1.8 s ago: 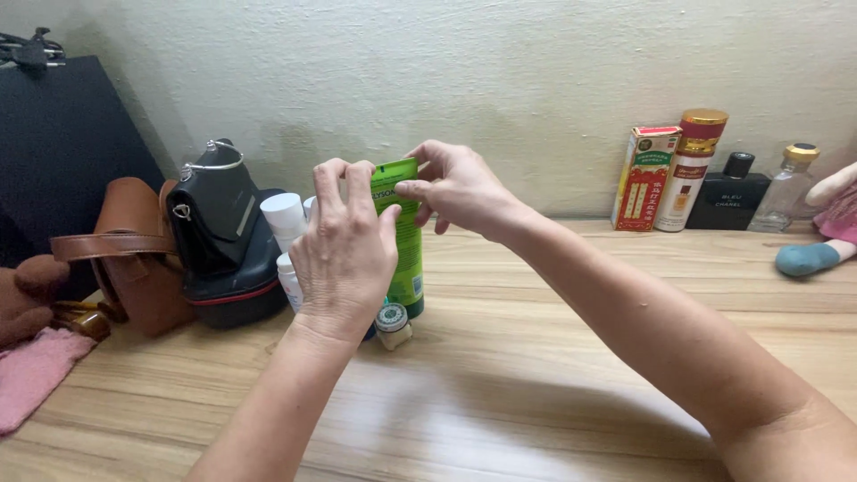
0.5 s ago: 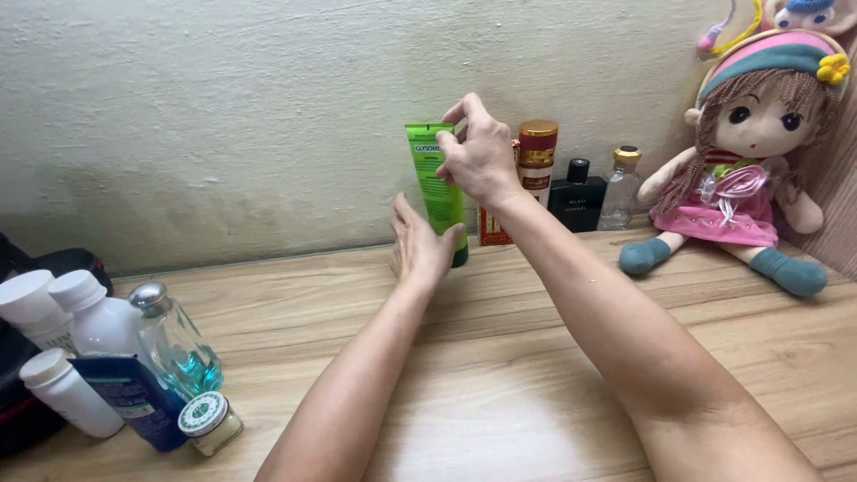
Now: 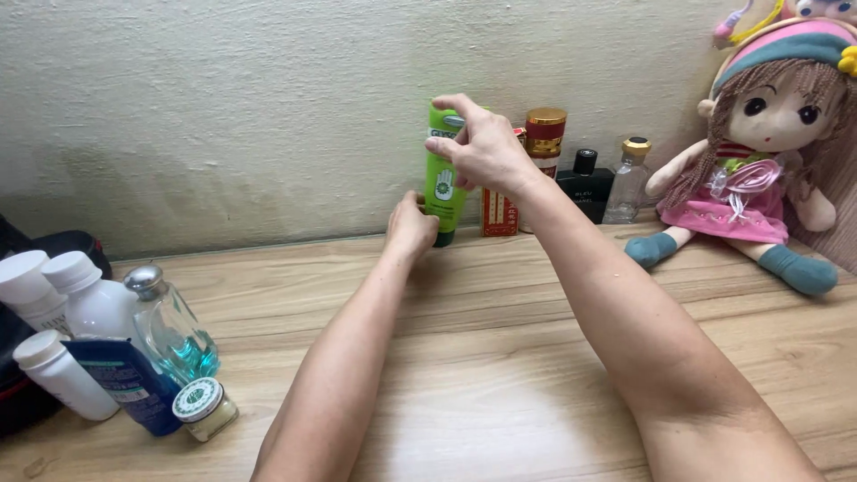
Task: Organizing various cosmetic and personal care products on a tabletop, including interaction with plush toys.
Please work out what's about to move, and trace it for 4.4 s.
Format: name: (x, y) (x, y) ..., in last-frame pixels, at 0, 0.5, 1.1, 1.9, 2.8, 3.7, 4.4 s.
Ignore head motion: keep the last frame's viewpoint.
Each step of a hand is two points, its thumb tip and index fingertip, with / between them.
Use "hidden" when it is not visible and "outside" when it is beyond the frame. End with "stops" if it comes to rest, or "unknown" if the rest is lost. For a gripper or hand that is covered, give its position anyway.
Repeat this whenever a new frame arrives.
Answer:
glass bottle with teal liquid: (174, 328) (174, 328) (174, 328) (174, 328) (223, 326) (550, 236) (622, 202)
left hand: (431, 219)/(423, 199) (458, 223)/(434, 203) (403, 285)/(391, 274) outside (102, 310)/(88, 327) (541, 266)/(522, 236) (596, 227)/(584, 214)
right hand: (430, 142)/(441, 100) (431, 159)/(432, 161) (355, 190)/(358, 187) (101, 389)/(76, 291) (192, 340)/(210, 293) (551, 239)/(553, 206) (633, 183)/(645, 146)

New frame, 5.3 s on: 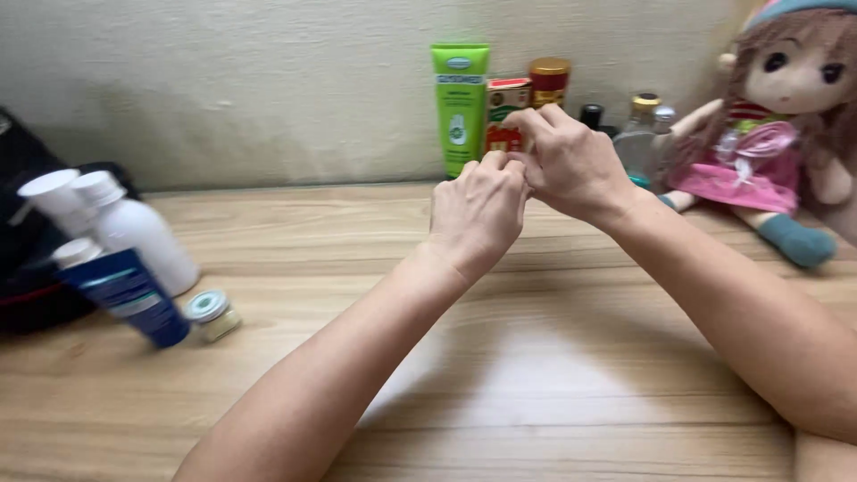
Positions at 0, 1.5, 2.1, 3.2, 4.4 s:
blue tube: (131, 297) (132, 240) (503, 180) (564, 168) (562, 159)
small glass jar: (213, 315) (213, 315) (213, 315) (213, 315) (171, 327)
left hand: (520, 188)/(512, 185) (53, 214)/(31, 193) (490, 195)/(472, 157) (528, 223)/(516, 163) (176, 257)/(167, 265)
right hand: (517, 158)/(514, 121) (110, 230)/(122, 202) (507, 172)/(511, 143) (567, 148)/(561, 100) (170, 351)/(184, 319)

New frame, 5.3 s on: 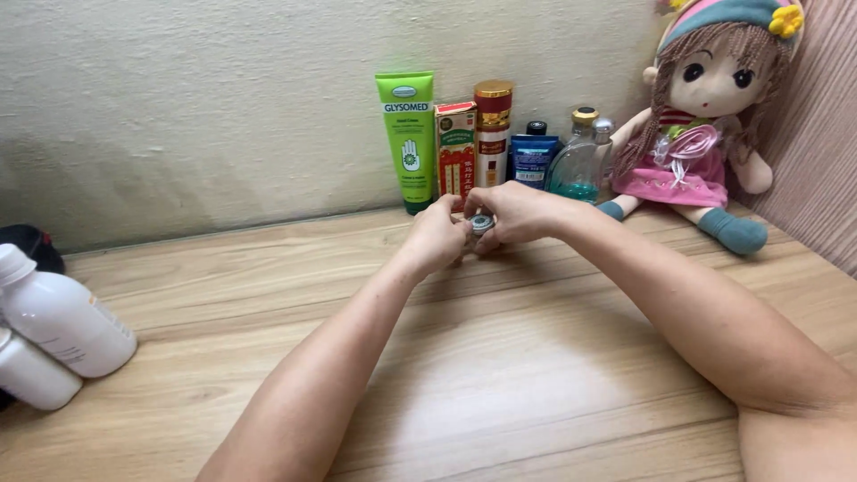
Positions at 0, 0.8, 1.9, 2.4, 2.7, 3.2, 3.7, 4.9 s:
small glass jar: (482, 232) (500, 203) (488, 205) stops
white bottle with orange label: (67, 319) (67, 319) (67, 319) (121, 308) (259, 241) (345, 198) (363, 173) (350, 179)
left hand: (472, 223)/(464, 199) (489, 226)/(492, 207) outside outside (210, 269)/(180, 199) (351, 230)/(312, 187) (373, 205)/(339, 186) (72, 243)/(24, 199)
right hand: (476, 253)/(466, 216) (513, 198)/(512, 193) outside (20, 293)/(37, 271) (189, 221)/(218, 218) (316, 186)/(344, 167) (343, 175)/(365, 162) (118, 258)/(139, 242)

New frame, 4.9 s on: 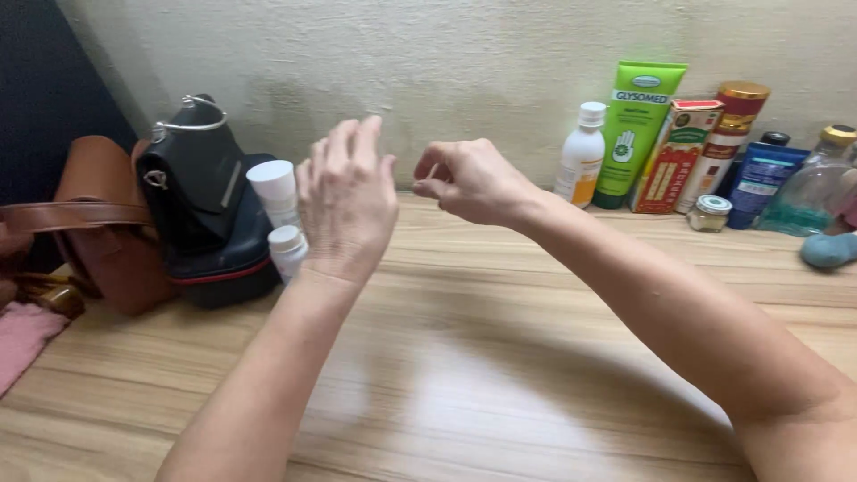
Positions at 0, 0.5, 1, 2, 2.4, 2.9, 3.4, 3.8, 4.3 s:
tall white Elixir bottle: (279, 204) (289, 211) (417, 193) (544, 152) stops
small white pill bottle: (289, 253) (289, 253) (289, 253) (289, 253) (289, 253) (305, 253) (322, 253) (527, 226) (630, 186)
left hand: (390, 163)/(371, 120) (297, 174)/(258, 152) (406, 167)/(378, 124) (550, 182)/(525, 166) (528, 200)/(500, 165) (323, 186)/(299, 177) (319, 204)/(305, 212) (521, 217)/(511, 206) (620, 214)/(599, 198)
right hand: (415, 183)/(421, 174) (288, 207)/(290, 172) (403, 174)/(425, 143) (568, 131)/(567, 107) (559, 140)/(555, 112) (367, 247)/(373, 214) (309, 258)/(324, 211) (511, 236)/(521, 194) (629, 195)/(624, 150)

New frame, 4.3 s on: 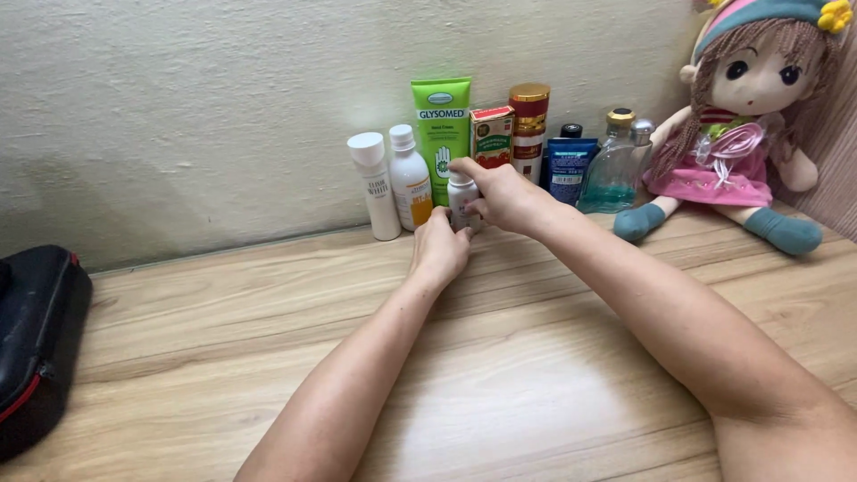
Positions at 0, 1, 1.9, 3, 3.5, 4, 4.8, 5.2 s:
small white pill bottle: (465, 202) (483, 198) stops
brown plush monkey: hidden hidden hidden hidden hidden (170, 224) (298, 186) (286, 195)
left hand: (470, 228)/(450, 213) outside unknown
right hand: (470, 209)/(455, 165) outside unknown

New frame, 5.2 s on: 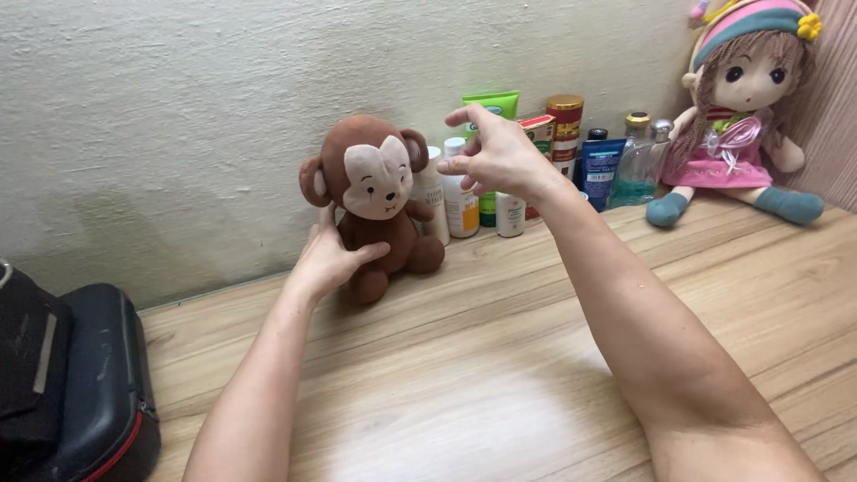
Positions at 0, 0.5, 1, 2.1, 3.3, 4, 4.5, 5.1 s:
brown plush monkey: (375, 204) (370, 198) (370, 210) (344, 242) stops
black handbag with metal handle: (27, 359) (27, 359) (27, 359) (27, 359) outside outside stops
black case with red zipper: (94, 395) (94, 395) (94, 395) (94, 395) (94, 395) (103, 449) outside (73, 422)
left hand: (388, 251)/(331, 194) (384, 246)/(339, 211) (377, 268)/(307, 222) outside unknown
right hand: (438, 165)/(451, 117) (426, 267)/(411, 233) (423, 260)/(422, 240) outside outside outside outside outside/(123, 466)

